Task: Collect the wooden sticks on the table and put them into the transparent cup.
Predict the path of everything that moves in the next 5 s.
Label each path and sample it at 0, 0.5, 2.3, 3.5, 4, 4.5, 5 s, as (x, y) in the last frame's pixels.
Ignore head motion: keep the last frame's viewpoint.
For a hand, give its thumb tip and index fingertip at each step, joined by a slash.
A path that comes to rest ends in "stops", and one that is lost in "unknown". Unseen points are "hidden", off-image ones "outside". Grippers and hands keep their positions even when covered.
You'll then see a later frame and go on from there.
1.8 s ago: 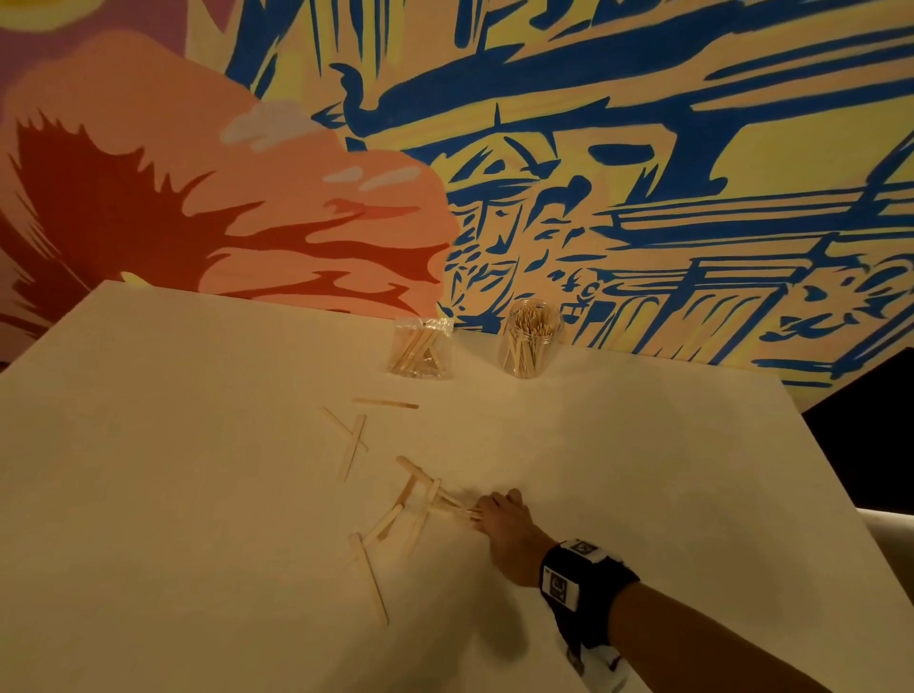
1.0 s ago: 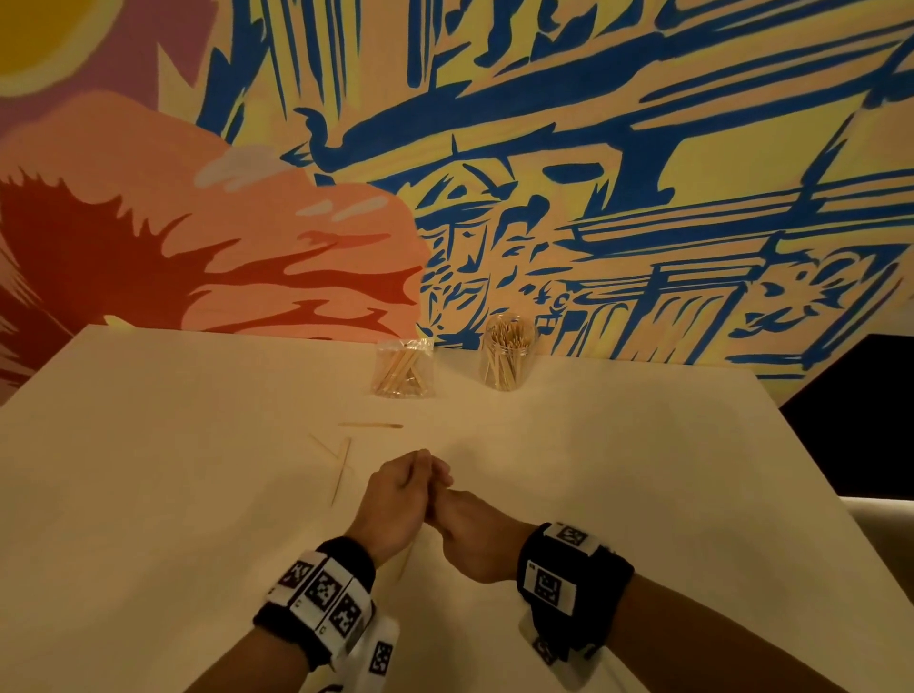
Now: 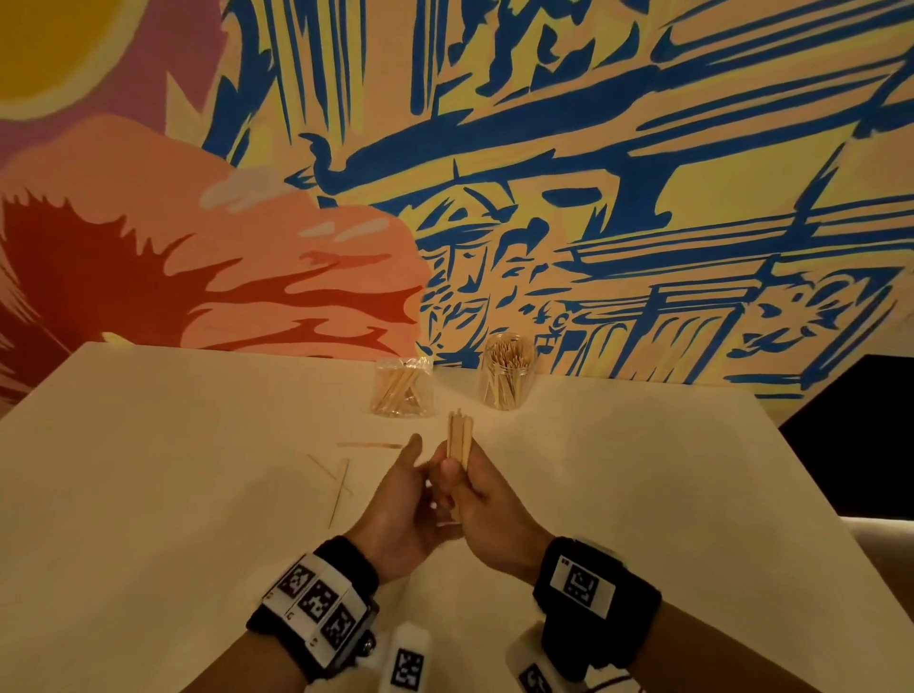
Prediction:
left hand: (424, 435)/(465, 470) (451, 426)/(478, 440) unknown
right hand: (445, 458)/(429, 462) (441, 510)/(415, 497) unknown

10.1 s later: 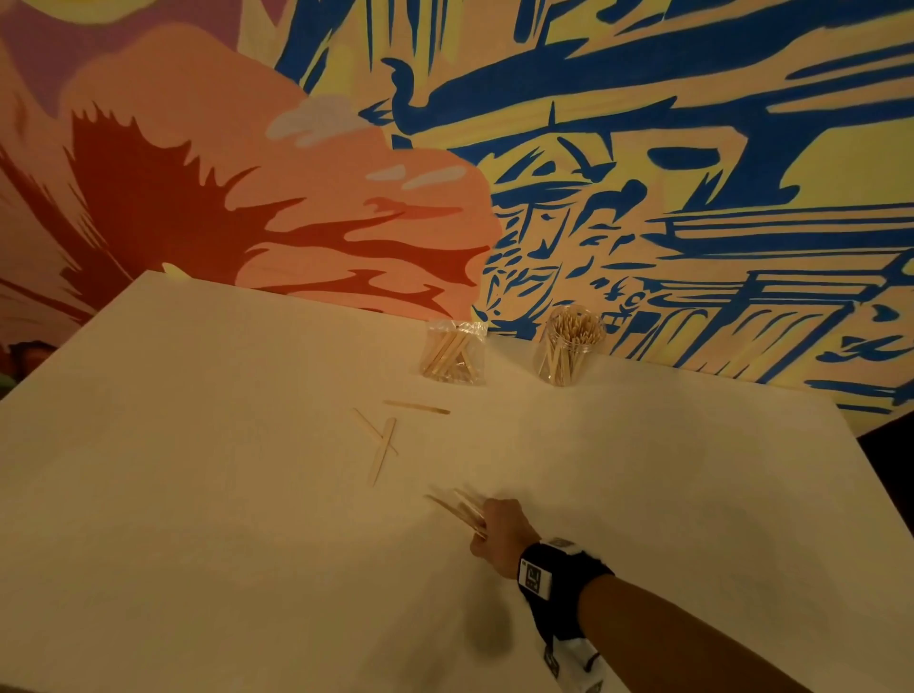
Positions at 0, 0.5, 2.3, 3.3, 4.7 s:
bunch of wooden sticks: hidden hidden hidden (421, 413) (503, 385)

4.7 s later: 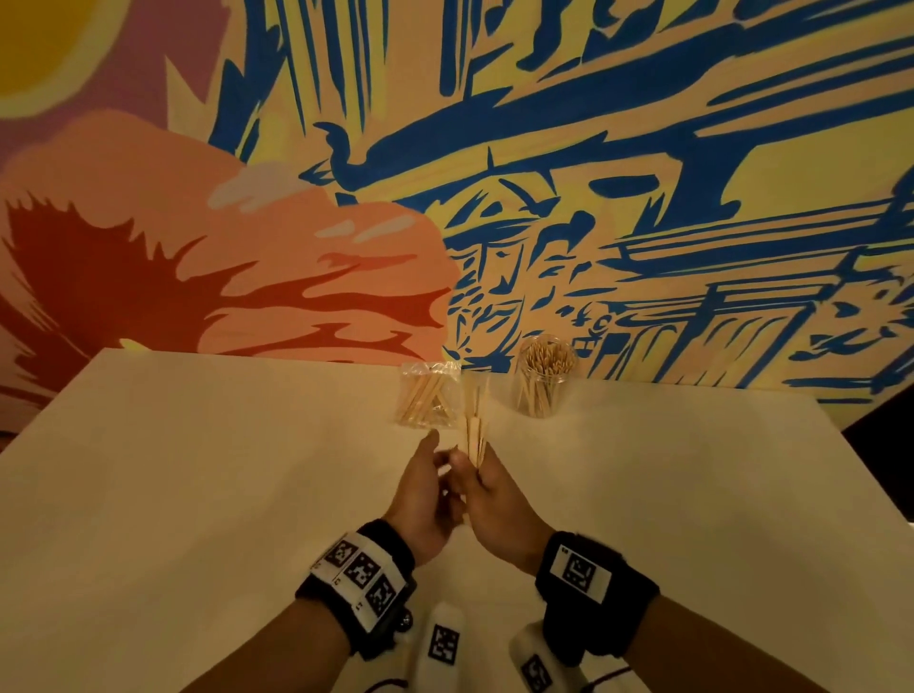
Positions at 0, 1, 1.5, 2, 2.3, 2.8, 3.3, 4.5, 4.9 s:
bunch of wooden sticks: (474, 436) (458, 464) (495, 447) (493, 447) (500, 431) hidden hidden hidden hidden
left hand: (438, 432)/(475, 455) (459, 408)/(490, 453) (455, 444)/(489, 478) (456, 443)/(478, 446) (457, 427)/(472, 435) unknown
right hand: (452, 450)/(440, 447) (443, 485)/(434, 446) (493, 417)/(474, 431) (510, 413)/(494, 415) (519, 405)/(515, 405) unknown

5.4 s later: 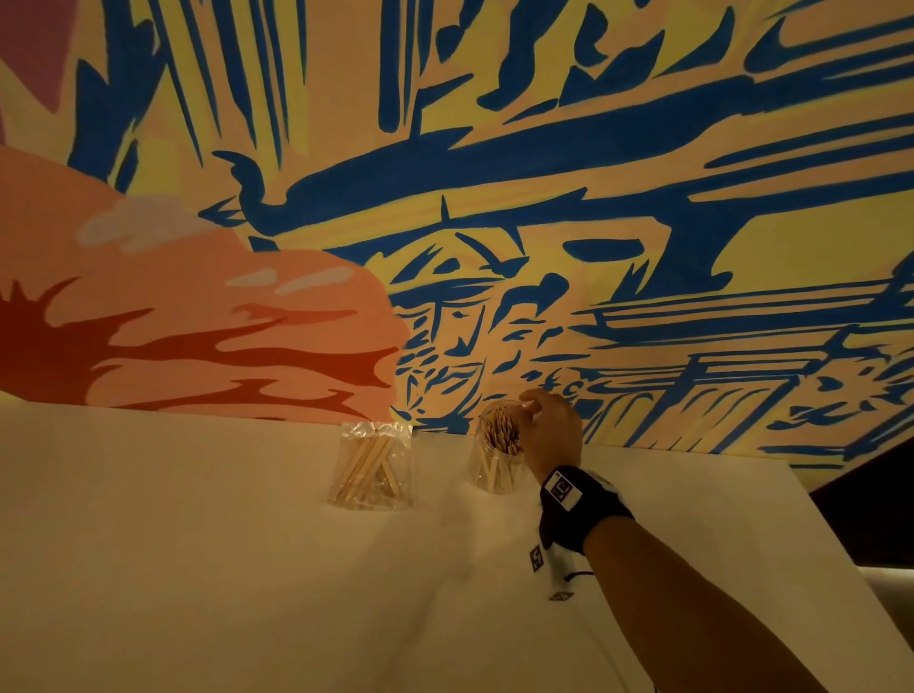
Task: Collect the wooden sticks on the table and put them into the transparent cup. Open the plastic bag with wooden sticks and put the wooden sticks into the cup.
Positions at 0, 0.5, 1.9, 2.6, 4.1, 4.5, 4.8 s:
clear plastic bag: (371, 464) (371, 464) hidden outside outside (349, 635) (349, 671)
bunch of wooden sticks: (368, 470) (368, 470) hidden outside (372, 629) (354, 620) (366, 641)

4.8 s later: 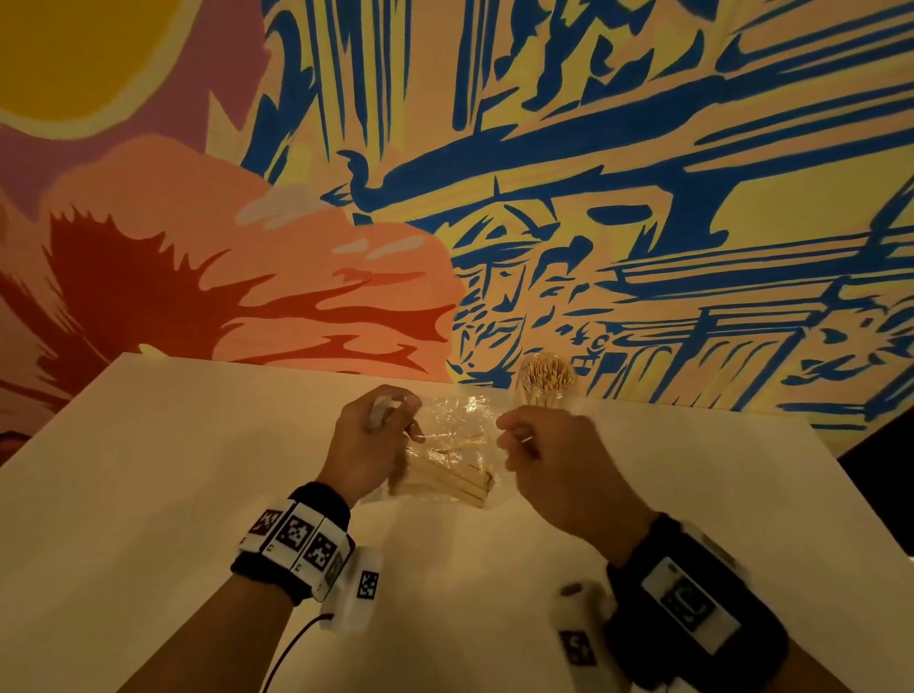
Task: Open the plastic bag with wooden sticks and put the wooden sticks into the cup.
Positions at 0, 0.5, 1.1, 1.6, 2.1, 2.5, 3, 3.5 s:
clear plastic bag: (446, 450) (450, 429) (460, 475) (442, 536) (415, 502) stops
bunch of wooden sticks: (446, 474) (439, 448) (479, 493) (547, 484) (483, 445) (486, 464) (512, 469) (515, 446)
left hand: (415, 398)/(418, 406) (425, 376)/(431, 391) (435, 420)/(438, 434) (423, 492)/(385, 493) (512, 432)/(531, 466) (500, 466)/(492, 473) (524, 504)/(502, 457) (466, 436)/(499, 464)
right hand: (507, 431)/(492, 421) (460, 462)/(456, 438) (499, 512)/(494, 507) (553, 504)/(548, 504) (494, 512)/(488, 443) (493, 434)/(499, 416) (512, 440)/(517, 417) (532, 409)/(528, 387)

